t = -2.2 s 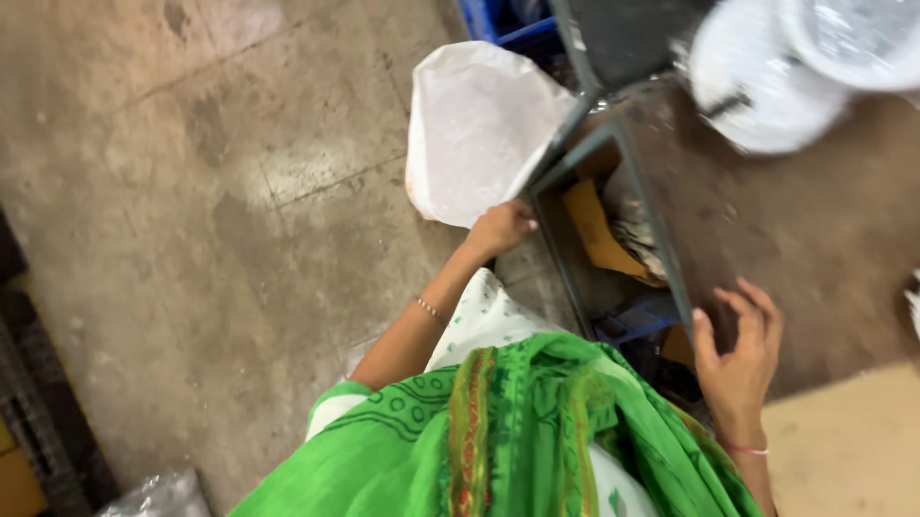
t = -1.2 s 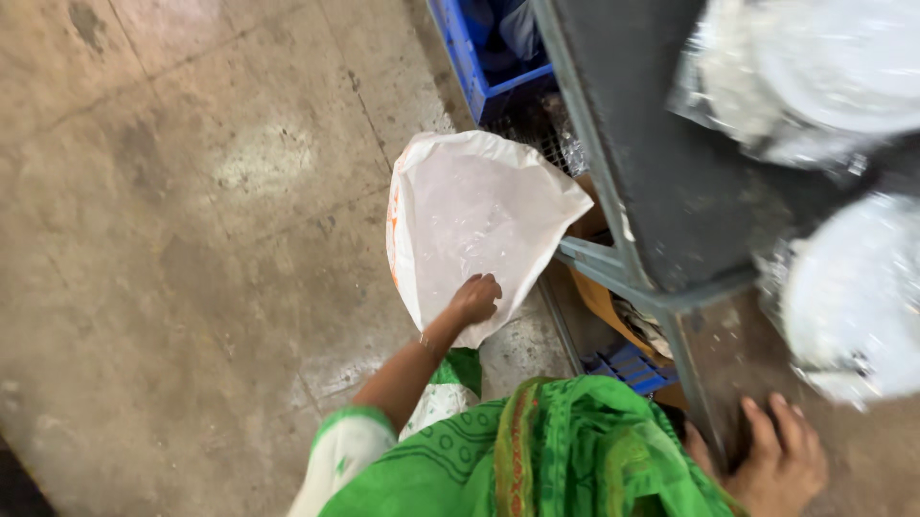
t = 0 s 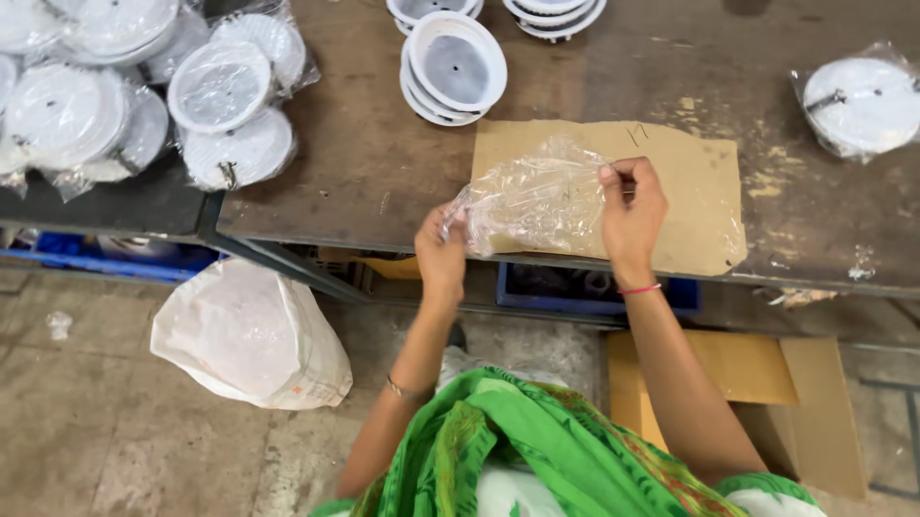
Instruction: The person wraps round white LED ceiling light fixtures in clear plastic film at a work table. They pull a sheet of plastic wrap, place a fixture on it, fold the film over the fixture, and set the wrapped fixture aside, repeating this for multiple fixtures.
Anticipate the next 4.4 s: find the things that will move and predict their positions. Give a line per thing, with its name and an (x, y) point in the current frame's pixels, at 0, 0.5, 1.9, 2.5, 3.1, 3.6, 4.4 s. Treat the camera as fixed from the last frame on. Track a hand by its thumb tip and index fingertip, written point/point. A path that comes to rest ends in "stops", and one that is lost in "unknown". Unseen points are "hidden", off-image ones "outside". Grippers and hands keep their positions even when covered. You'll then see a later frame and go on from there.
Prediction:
clear plastic bag: (535, 201) (582, 238) (560, 193) (569, 188) (573, 190) (563, 191) (570, 186)
round white light fixture: (457, 63) (457, 63) (457, 63) (457, 63) (456, 66) (742, 167) (653, 247)
left hand: (470, 216)/(468, 208) (525, 180)/(524, 177) (559, 180)/(550, 161) (589, 198)/(560, 155) (601, 214)/(571, 173) (642, 228)/(601, 171) (640, 221)/(636, 197)
right hand: (604, 168)/(609, 174) (562, 224)/(557, 195) (580, 257)/(608, 169) (633, 139)/(633, 121) (453, 120)/(449, 105) (802, 198)/(795, 190) (705, 260)/(692, 256)

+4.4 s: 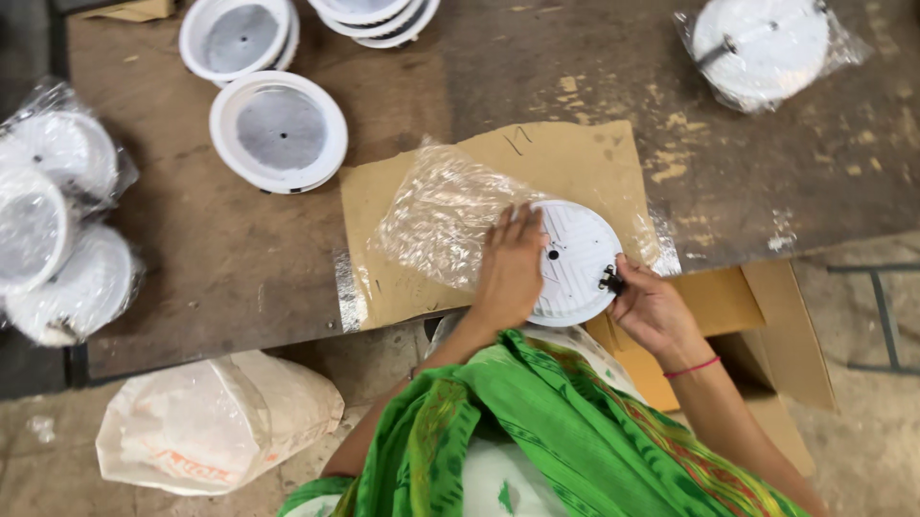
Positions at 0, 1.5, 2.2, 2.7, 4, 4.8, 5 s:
clear plastic bag: (460, 218) (493, 194) (479, 202) (482, 248) (494, 247) stops
round white light fixture: (563, 261) (484, 194) (472, 236) (479, 271) (489, 259) stops
left hand: (541, 241)/(534, 211) (488, 269)/(516, 212) (436, 174)/(443, 161) (440, 187)/(455, 190) (480, 249)/(468, 205) (452, 214)/(464, 204) (453, 228)/(464, 216)
right hand: (623, 258)/(610, 255) (541, 217)/(536, 207) (572, 192)/(566, 175) (498, 238)/(477, 207) (501, 216)/(477, 189) (497, 215)/(483, 196) (498, 214)/(486, 201)

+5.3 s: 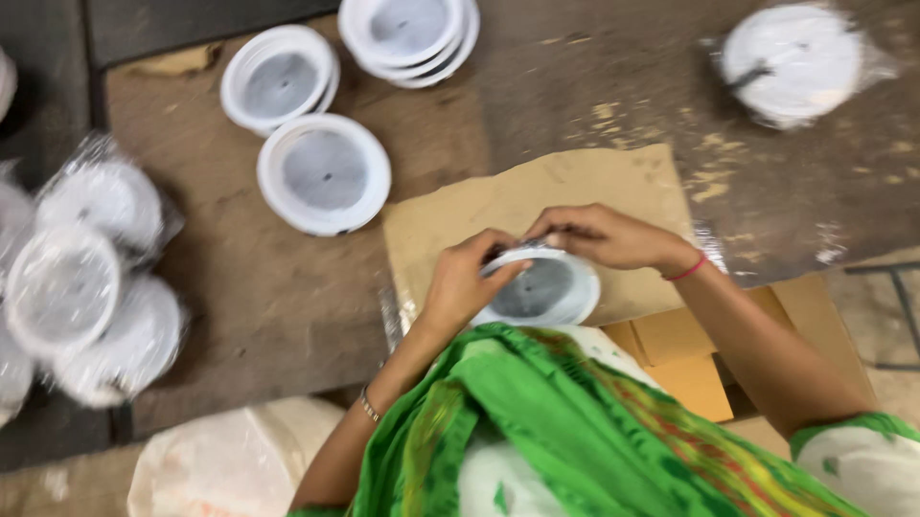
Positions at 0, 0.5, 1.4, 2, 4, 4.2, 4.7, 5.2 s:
clear plastic bag: (536, 283) (588, 249) (716, 111) stops
round white light fixture: (536, 289) (560, 254) (817, 184) stops
white light fixture in clear plastic: (792, 62) (792, 62) (798, 59) outside hidden hidden hidden hidden
left hand: (524, 264)/(510, 245) (539, 222)/(508, 180) (499, 283)/(478, 256) (451, 285)/(435, 265) (427, 363)/(417, 348) (378, 391)/(374, 378) (299, 461)/(300, 455) (275, 464)/(258, 455)
right hand: (549, 247)/(528, 244) (591, 220)/(594, 195) (736, 131)/(792, 55) (707, 55)/outside unknown

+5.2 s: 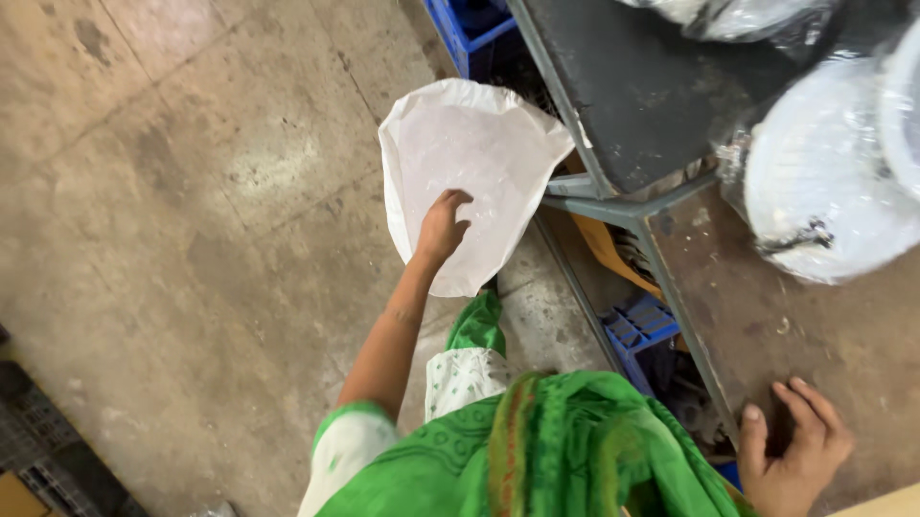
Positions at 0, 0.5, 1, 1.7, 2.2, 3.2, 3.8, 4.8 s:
clear plastic bag: hidden (536, 268) outside outside (871, 488) (858, 442) (867, 455) (847, 429)
left hand: (464, 224)/(468, 202) (460, 294)/(459, 269) (634, 508)/(651, 496) outside outside (861, 437)/(871, 394) (860, 442)/(889, 384) (835, 515)/(908, 469)
right hand: (753, 412)/(779, 402) (734, 424)/(769, 404) outside/(796, 503) outside (808, 504)/outside (778, 506)/(885, 467) outside outside

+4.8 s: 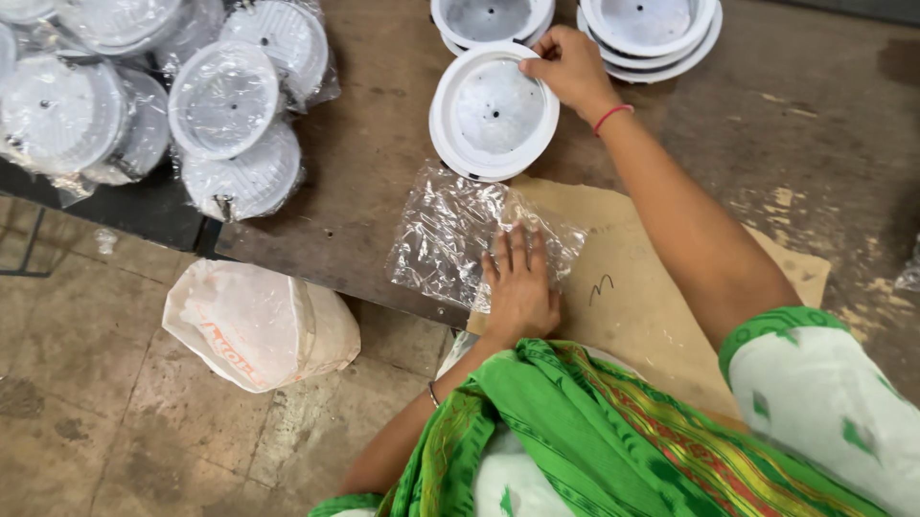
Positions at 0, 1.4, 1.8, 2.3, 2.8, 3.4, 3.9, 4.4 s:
clear plastic bag: (482, 241) (666, 264) (656, 271) (666, 274) (654, 253) (605, 256) stops
round white light fixture: (497, 108) (660, 259) (659, 258) (661, 260) (640, 263) (601, 276) (604, 276) (607, 265)
left hand: (554, 292)/(533, 229) (752, 378)/(764, 335) (595, 327)/(642, 260) (695, 298)/(749, 274) (648, 222)/(650, 202) (595, 206)/(586, 208) (576, 186)/(569, 188) (573, 188)/(565, 189)
right hand: (523, 70)/(535, 59) (715, 325)/(689, 301) (672, 306)/(672, 289) (727, 353)/(725, 330) (755, 380)/(744, 366) (686, 215)/(657, 218) (645, 179)/(633, 177) (628, 227)/(622, 214)

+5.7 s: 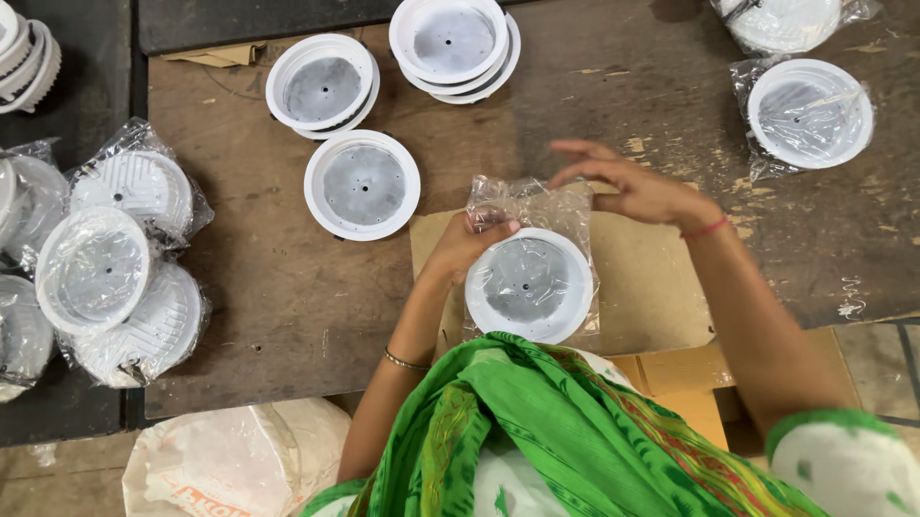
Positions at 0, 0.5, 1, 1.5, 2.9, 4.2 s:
clear plastic bag: (530, 261) (540, 261) (554, 270) (569, 275) (572, 288) (553, 297)
round white light fixture: (528, 286) (534, 288) (552, 290) (568, 294) (567, 301) (553, 305)
left hand: (514, 226)/(515, 224) (513, 223)/(519, 225) (517, 208)/(526, 198) (527, 204)/(546, 200) (549, 252)/(565, 238) (550, 251)/(535, 250)
right hand: (588, 206)/(563, 180) (604, 225)/(587, 206) (558, 234)/(534, 222) (571, 241)/(560, 242) (572, 254)/(566, 247) (569, 245)/(548, 236)

